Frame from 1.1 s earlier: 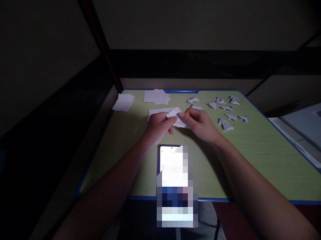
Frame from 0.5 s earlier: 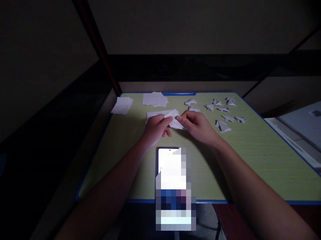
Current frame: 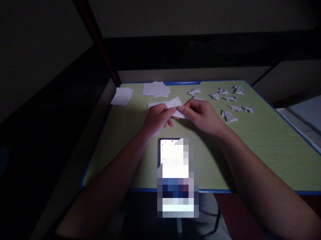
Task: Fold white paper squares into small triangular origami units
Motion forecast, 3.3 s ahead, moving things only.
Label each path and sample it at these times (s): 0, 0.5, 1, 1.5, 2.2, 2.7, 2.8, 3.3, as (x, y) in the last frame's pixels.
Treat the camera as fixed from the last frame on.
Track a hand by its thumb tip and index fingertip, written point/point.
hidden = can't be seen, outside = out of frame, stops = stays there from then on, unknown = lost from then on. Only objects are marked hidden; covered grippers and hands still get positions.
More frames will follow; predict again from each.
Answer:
left hand: (176, 110)/(174, 116) (173, 106)/(170, 114) (173, 107)/(171, 115) (172, 107)/(170, 116) (171, 106)/(168, 115) (171, 105)/(169, 114) (171, 104)/(168, 115) (172, 108)/(170, 115)

